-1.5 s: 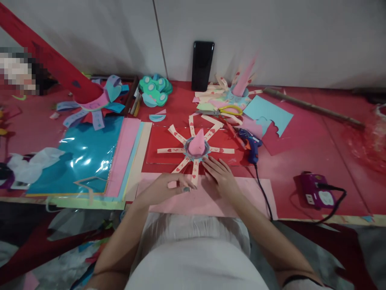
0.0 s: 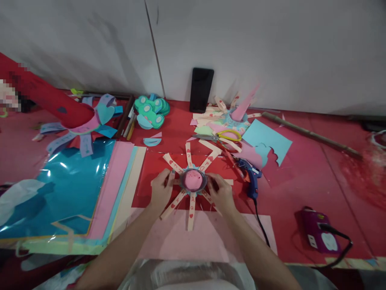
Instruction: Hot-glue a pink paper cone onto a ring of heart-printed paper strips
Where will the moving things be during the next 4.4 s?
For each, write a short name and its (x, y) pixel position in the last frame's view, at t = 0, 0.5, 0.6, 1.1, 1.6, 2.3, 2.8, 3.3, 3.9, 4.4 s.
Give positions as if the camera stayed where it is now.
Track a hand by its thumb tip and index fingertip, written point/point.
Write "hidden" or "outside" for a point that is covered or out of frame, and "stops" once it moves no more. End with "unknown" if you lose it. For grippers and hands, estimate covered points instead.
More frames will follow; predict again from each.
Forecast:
left hand: (173, 172)/(170, 182) (175, 172)/(177, 172) (176, 173)/(178, 172) (174, 173)/(175, 173) (176, 176)/(176, 182) (173, 174)/(171, 169) (173, 175)/(174, 168) (175, 176)/(178, 172) stops
right hand: (209, 179)/(205, 176) (214, 181)/(210, 176) (217, 183)/(212, 178) (217, 185)/(212, 179) (213, 184)/(208, 180) (231, 184)/(227, 177) (269, 171)/(268, 171) (253, 154)/(257, 162) (255, 144)/(253, 140) (241, 149)/(247, 136)

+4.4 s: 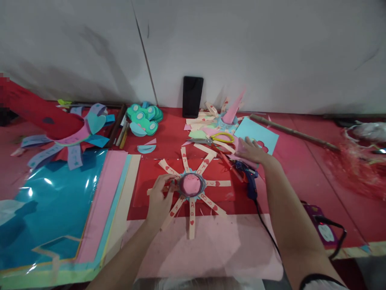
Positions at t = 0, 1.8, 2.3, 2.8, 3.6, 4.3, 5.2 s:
blue hot glue gun: (249, 176) (249, 176) (249, 176) (249, 176) (249, 176) (249, 174) (237, 168)
yellow-handled scissors: (216, 139) (215, 137) (215, 130) stops
right hand: (235, 152)/(239, 138) (227, 140)/(218, 134) (226, 136)/(224, 136) (216, 132)/(217, 128) (254, 161)/(253, 162) (247, 175)/(251, 183) (235, 176)/(240, 175)

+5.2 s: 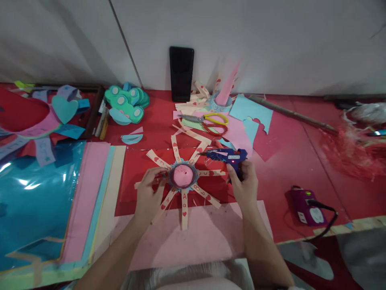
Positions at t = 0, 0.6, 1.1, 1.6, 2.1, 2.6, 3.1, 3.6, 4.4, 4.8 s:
blue hot glue gun: (231, 158) (231, 158) (235, 160) (231, 162) (223, 163) (222, 164) (224, 158) (222, 168) (220, 170) (224, 171)
left hand: (162, 178)/(166, 172) (163, 178)/(167, 172) (163, 178)/(166, 172) (163, 178)/(166, 173) (163, 178)/(166, 173) (162, 178)/(167, 174) (163, 178)/(166, 172) (178, 186)/(179, 169) stops
right hand: (228, 166)/(234, 165) (231, 165)/(233, 165) (239, 162)/(230, 169) (236, 162)/(228, 173) (229, 165)/(222, 170) (228, 164)/(221, 167) (229, 165)/(227, 163) (227, 179)/(222, 171) (225, 180)/(223, 173) (229, 182)/(226, 173)

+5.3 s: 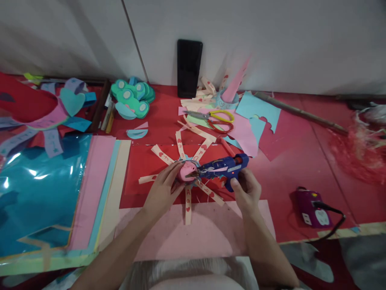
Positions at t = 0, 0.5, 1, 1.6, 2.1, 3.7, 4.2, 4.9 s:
blue hot glue gun: (226, 168) (229, 168) (232, 166) (227, 165) (227, 166) (232, 164) (244, 154) (254, 152)
left hand: (182, 181)/(183, 164) (182, 181)/(183, 165) (182, 181)/(183, 164) (181, 180)/(183, 165) (181, 180)/(183, 165) (182, 180)/(183, 165) (182, 181)/(182, 164) (194, 179)/(192, 157)
right hand: (230, 178)/(230, 172) (232, 179)/(232, 170) (234, 178)/(235, 171) (231, 175)/(231, 168) (231, 178)/(230, 170) (239, 176)/(237, 168) (250, 168)/(246, 161) (259, 166)/(255, 159)

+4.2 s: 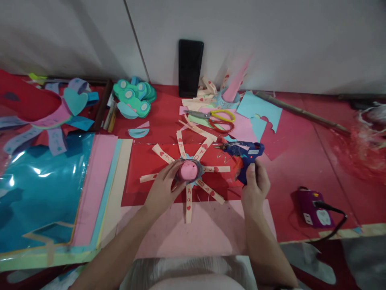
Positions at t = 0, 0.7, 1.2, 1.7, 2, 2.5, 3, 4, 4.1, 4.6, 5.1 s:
pink paper cone with ring of heart-printed strips: (189, 170) (189, 171) (191, 165) (190, 164) (190, 165) (184, 168) (190, 167) (188, 150) stops
blue hot glue gun: (245, 153) (255, 151) (255, 151) (255, 152) (254, 151) (256, 150) (259, 149) (243, 150) (242, 150) (235, 148) (230, 154)
left hand: (183, 179)/(182, 163) (195, 177)/(193, 155) (196, 150)/(195, 144) (192, 150)/(194, 144) (193, 153)/(192, 145) (185, 173)/(184, 161) (193, 181)/(201, 169) (177, 146)/(177, 136) (167, 145)/(170, 144) (176, 155)/(178, 155) (182, 161)/(182, 160)
right hand: (251, 167)/(247, 160) (260, 165)/(256, 158) (261, 164)/(257, 161) (260, 164)/(254, 162) (260, 163)/(254, 162) (262, 164)/(256, 162) (266, 164)/(257, 161) unknown

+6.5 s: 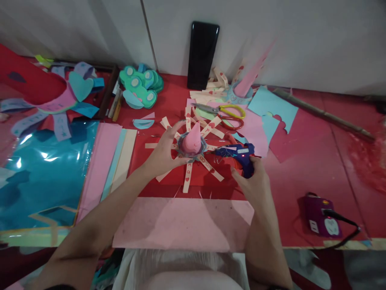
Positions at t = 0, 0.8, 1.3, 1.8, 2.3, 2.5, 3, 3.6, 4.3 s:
blue hot glue gun: (239, 153) (238, 153) (239, 153) (241, 152) (241, 151) (241, 151) (240, 151) (225, 160) (221, 159)
left hand: (191, 157)/(186, 125) (188, 149)/(186, 130) (186, 171)/(192, 167) (189, 178)/(193, 167) (190, 179)/(192, 166) (189, 180)/(192, 167) (185, 156)/(187, 153) (188, 153)/(186, 155) (188, 152)/(185, 155)
right hand: (232, 167)/(243, 160) (231, 166)/(243, 159) (231, 166)/(242, 159) (233, 165)/(244, 157) (233, 164)/(245, 157) (233, 164)/(245, 157) (233, 165)/(244, 157) (220, 173)/(233, 167) (217, 173)/(228, 166)

